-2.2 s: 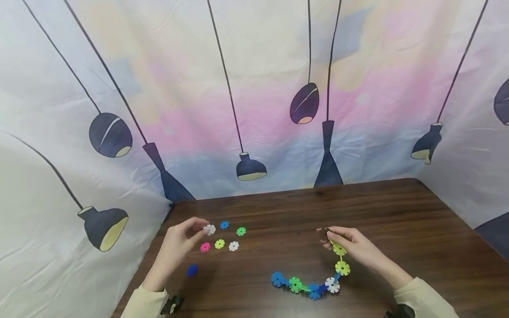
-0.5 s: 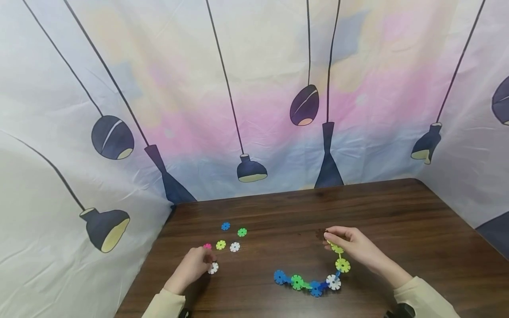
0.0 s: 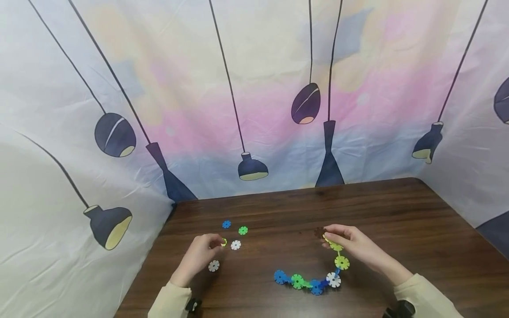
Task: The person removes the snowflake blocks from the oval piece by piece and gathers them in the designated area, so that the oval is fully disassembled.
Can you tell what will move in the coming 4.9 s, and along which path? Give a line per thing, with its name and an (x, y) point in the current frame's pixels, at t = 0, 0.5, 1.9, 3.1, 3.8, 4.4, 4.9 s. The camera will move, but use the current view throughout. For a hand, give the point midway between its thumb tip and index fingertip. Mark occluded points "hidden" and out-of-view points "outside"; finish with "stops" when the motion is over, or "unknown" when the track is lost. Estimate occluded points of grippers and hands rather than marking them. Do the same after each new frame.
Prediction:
brown snowflake block: (320, 232) (316, 231) (307, 241) (302, 251) stops
yellow snowflake block: (327, 238) (323, 237) (315, 244) (312, 254) stops
multicolored snowflake block chain: (324, 284) (324, 282) (321, 280) (321, 283) (319, 279) (318, 271) (319, 273)
left hand: (217, 248) (238, 235) (299, 243) (299, 259) stops
right hand: (319, 233) (316, 233) (304, 245) (302, 259) stops

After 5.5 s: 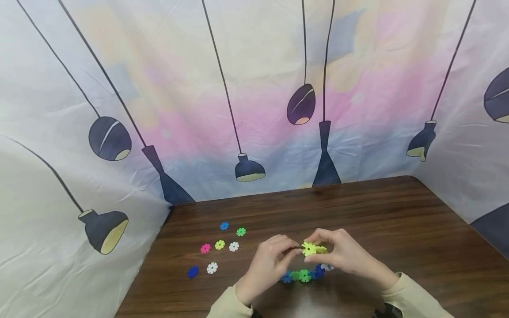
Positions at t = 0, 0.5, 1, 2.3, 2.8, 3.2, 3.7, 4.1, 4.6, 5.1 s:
brown snowflake block: (299, 247) (299, 244) (284, 232) (228, 235) (233, 256) (237, 265) stops
yellow snowflake block: (309, 249) (309, 245) (310, 238) (312, 233) (313, 232) (312, 233) (312, 234) (311, 233) (310, 236) (302, 242)
left hand: (296, 253) (295, 249) (280, 234) (220, 238) (225, 257) (228, 265) (228, 265) (228, 265) (241, 249) (286, 245)
right hand: (300, 254) (301, 250) (302, 241) (309, 234) (310, 234) (310, 235) (309, 235) (309, 237) (308, 240) (304, 247)

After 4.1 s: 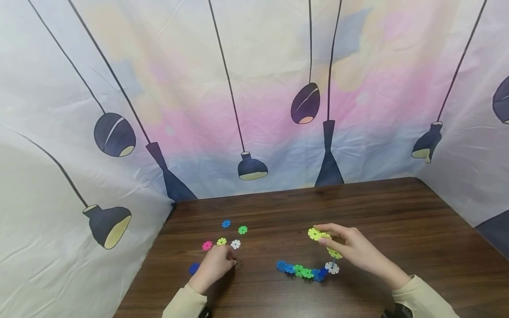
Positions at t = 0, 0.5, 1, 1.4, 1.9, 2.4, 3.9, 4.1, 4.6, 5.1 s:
yellow snowflake block: (313, 233) (312, 236) (304, 241) (302, 245) (303, 247) stops
yellow snowflake block: hidden hidden (313, 241) (310, 245) (310, 245) (309, 247) stops
multicolored snowflake block chain: (322, 274) (322, 274) (320, 274) (319, 277) (317, 284) stops
left hand: (229, 263) (243, 247) (288, 244) (297, 255) (296, 254) (295, 254) (297, 258) (294, 257) (296, 257) (299, 258)
right hand: (311, 236) (310, 239) (306, 247) (302, 250) (303, 251) stops

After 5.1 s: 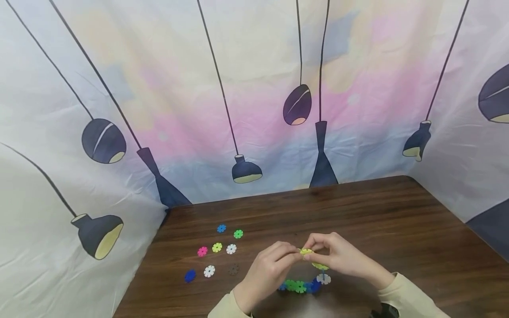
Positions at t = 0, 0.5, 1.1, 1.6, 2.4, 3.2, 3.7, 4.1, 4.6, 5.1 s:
yellow snowflake block: (301, 252) (281, 244) (262, 238) (260, 250) stops
yellow snowflake block: (306, 252) (307, 249) (309, 242) (308, 243) (306, 242) (304, 242) (304, 243) (303, 243) (301, 247) (298, 248)
left hand: (296, 260) (284, 249) (257, 238) (254, 250) (265, 241) (291, 241) (296, 244) (296, 245) (294, 249) (296, 253)
right hand: (299, 257) (299, 254) (302, 248) (301, 248) (301, 247) (299, 246) (298, 247) (298, 250) (298, 257) (297, 259)

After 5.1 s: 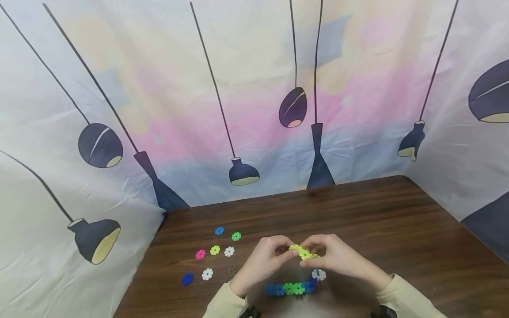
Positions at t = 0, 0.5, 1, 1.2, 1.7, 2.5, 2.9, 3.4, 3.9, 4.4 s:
yellow snowflake block: (295, 249) (294, 246) (290, 239) (286, 239) (260, 221) (245, 203) (254, 214) (259, 230) (260, 234) (261, 235)
multicolored snowflake block chain: (313, 283) (313, 279) (315, 274) (315, 274) (317, 269) stops
left hand: (294, 254) (293, 250) (289, 244) (285, 242) (256, 224) (238, 203) (247, 214) (252, 230) stops
right hand: (294, 260) (293, 255) (296, 248) (297, 248) (300, 245) (302, 248) (301, 249) (300, 249) stops

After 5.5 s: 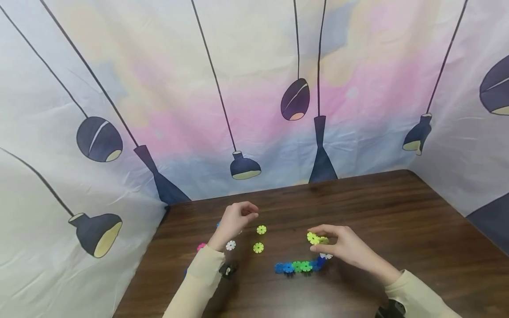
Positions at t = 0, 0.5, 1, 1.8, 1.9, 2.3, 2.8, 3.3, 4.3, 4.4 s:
multicolored snowflake block chain: (320, 262) (319, 262) (314, 263) (314, 262) (314, 262) (315, 263) (314, 266) (312, 269) stops
left hand: (252, 214) (250, 216) (257, 224) (274, 232) (277, 234) (284, 238) (292, 244) (294, 248) (292, 245) (292, 245)

